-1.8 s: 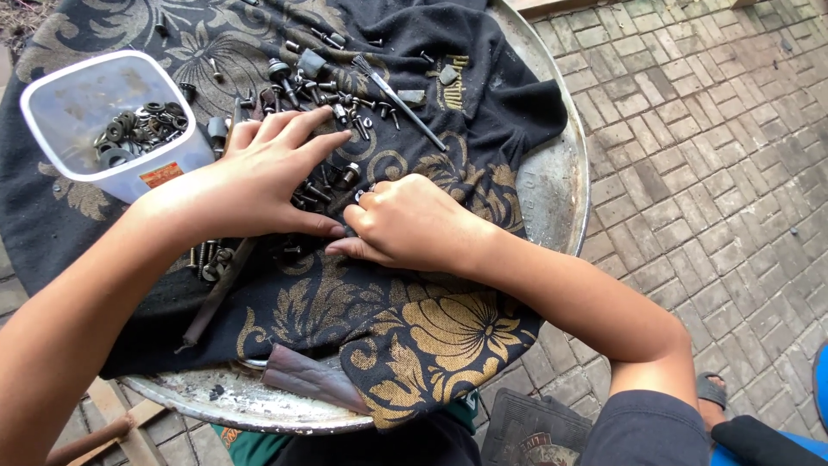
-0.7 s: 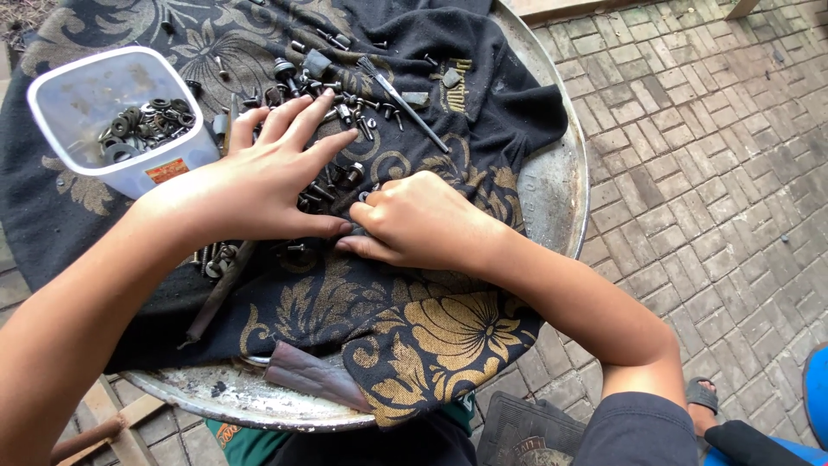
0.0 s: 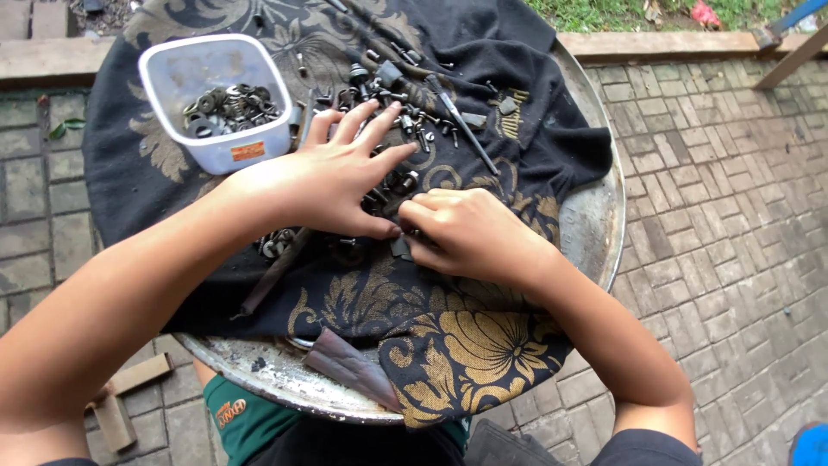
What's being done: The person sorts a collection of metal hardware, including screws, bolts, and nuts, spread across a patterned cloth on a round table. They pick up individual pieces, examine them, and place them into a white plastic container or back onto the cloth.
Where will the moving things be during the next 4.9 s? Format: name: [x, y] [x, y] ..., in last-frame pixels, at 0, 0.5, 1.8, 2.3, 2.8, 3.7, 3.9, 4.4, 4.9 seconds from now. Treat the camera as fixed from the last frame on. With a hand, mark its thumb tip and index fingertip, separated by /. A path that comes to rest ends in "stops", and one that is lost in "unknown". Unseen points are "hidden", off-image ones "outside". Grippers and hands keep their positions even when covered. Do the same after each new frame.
left hand: [392, 235]/[413, 143] [391, 236]/[413, 142] [379, 242]/[419, 157] [378, 244]/[414, 158] [375, 250]/[423, 154] [388, 249]/[418, 142] stops

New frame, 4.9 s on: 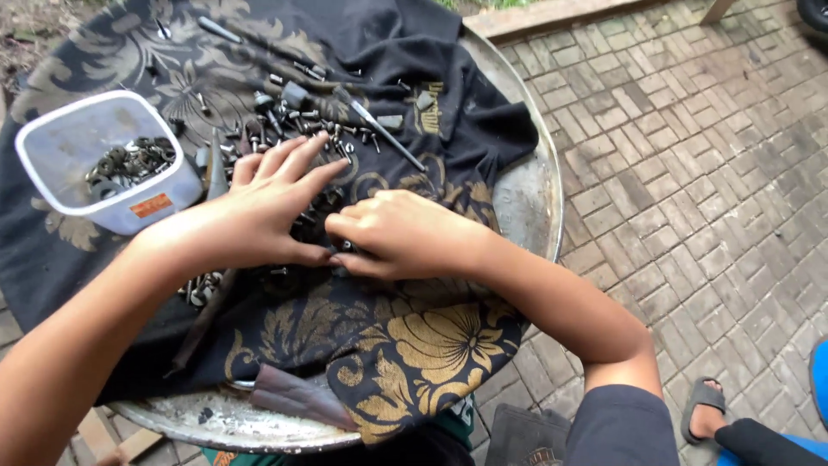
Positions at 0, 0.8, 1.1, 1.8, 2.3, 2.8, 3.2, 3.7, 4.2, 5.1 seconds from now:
left hand: [328, 266]/[342, 165] [332, 265]/[355, 173] [330, 266]/[348, 160] [336, 266]/[340, 155] [336, 266]/[338, 155] [337, 263]/[340, 159] [337, 262]/[339, 160] [328, 269]/[337, 160] [326, 258]/[333, 166] [343, 225]/[328, 133]
right hand: [337, 264]/[353, 242] [334, 250]/[364, 241] [334, 251]/[363, 243] [340, 255]/[361, 238] [346, 260]/[367, 240] [343, 266]/[372, 240] [352, 261]/[366, 242] [348, 265]/[370, 246] [345, 260]/[367, 249] [343, 282]/[356, 265]

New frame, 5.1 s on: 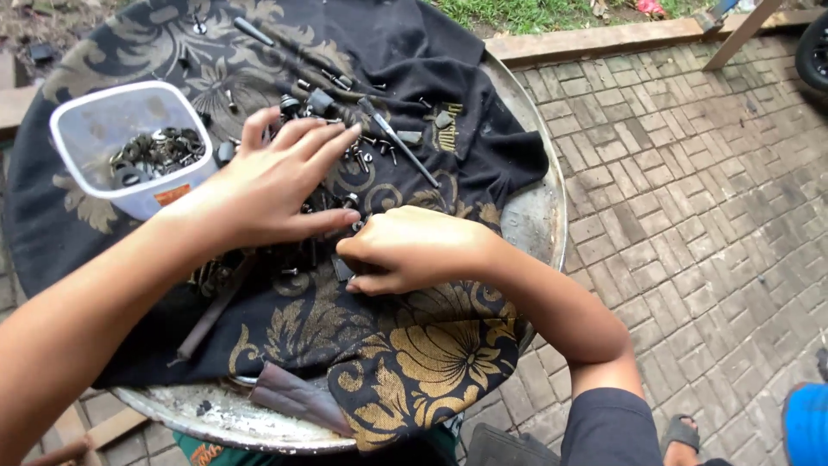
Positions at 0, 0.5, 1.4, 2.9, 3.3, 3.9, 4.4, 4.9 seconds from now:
left hand: [358, 227]/[352, 138] [344, 226]/[362, 129] [335, 252]/[370, 166] [302, 107]/[203, 3] [298, 105]/outside [260, 67]/outside [335, 219]/[303, 219] [316, 256]/[294, 235]
right hand: [354, 283]/[367, 267] [351, 270]/[361, 252] [360, 267]/[359, 258] [333, 284]/[354, 247] [333, 283]/[357, 244] [336, 299]/[367, 257] [328, 307]/[374, 254] [345, 283]/[359, 257]

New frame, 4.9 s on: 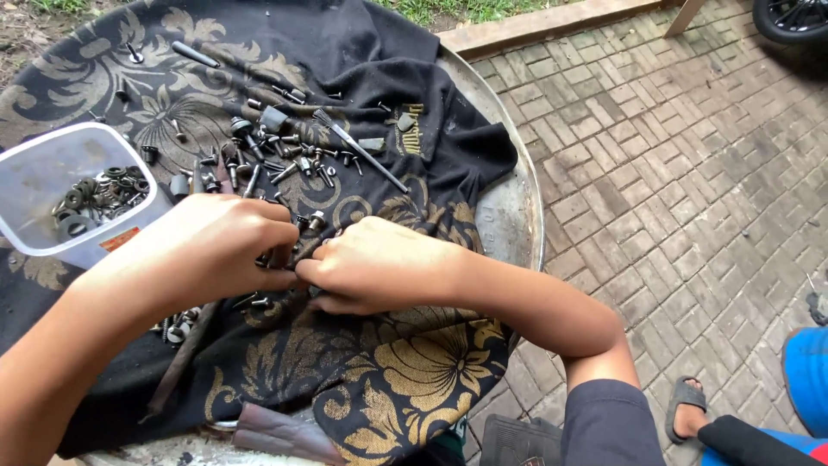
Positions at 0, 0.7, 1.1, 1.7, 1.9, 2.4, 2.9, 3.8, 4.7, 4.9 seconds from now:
left hand: [286, 281]/[260, 262] [297, 288]/[286, 262] [299, 292]/[298, 266] [306, 284]/[293, 272] [297, 284]/[288, 272] [296, 294]/[296, 268] [297, 294]/[291, 272] [307, 287]/[299, 275] [299, 280]/[317, 258] [297, 281]/[314, 258]
right hand: [319, 306]/[331, 276] [338, 291]/[327, 270] [339, 295]/[336, 279] [336, 293]/[337, 279] [332, 284]/[338, 279] [335, 296]/[327, 276] [325, 302]/[325, 271] [319, 299]/[352, 271] [318, 297]/[360, 275] [324, 298]/[358, 276]

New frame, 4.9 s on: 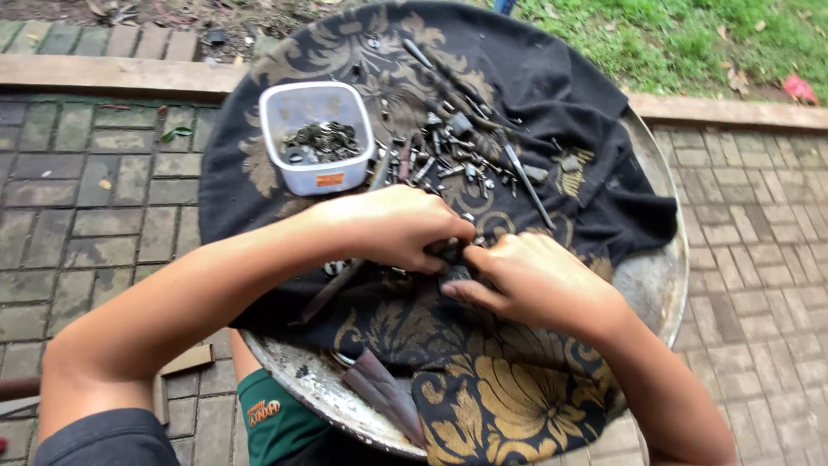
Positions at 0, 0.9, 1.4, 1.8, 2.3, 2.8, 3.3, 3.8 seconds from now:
hex-head metal bolt: [458, 271] hidden hidden hidden [495, 228] hidden hidden hidden
left hand: [436, 260]/[455, 246] [436, 254]/[441, 248] [436, 254]/[448, 247] [436, 255]/[450, 250] [477, 236]/[511, 182] [482, 247]/[519, 221] [493, 245]/[518, 214] [490, 259]/[511, 206]
right hand: [455, 284]/[487, 277] [451, 275]/[474, 276] [461, 277]/[470, 271] [458, 270]/[468, 274] [498, 221]/[492, 245] [486, 228]/[487, 258] [482, 226]/[485, 258] [471, 226]/[466, 253]

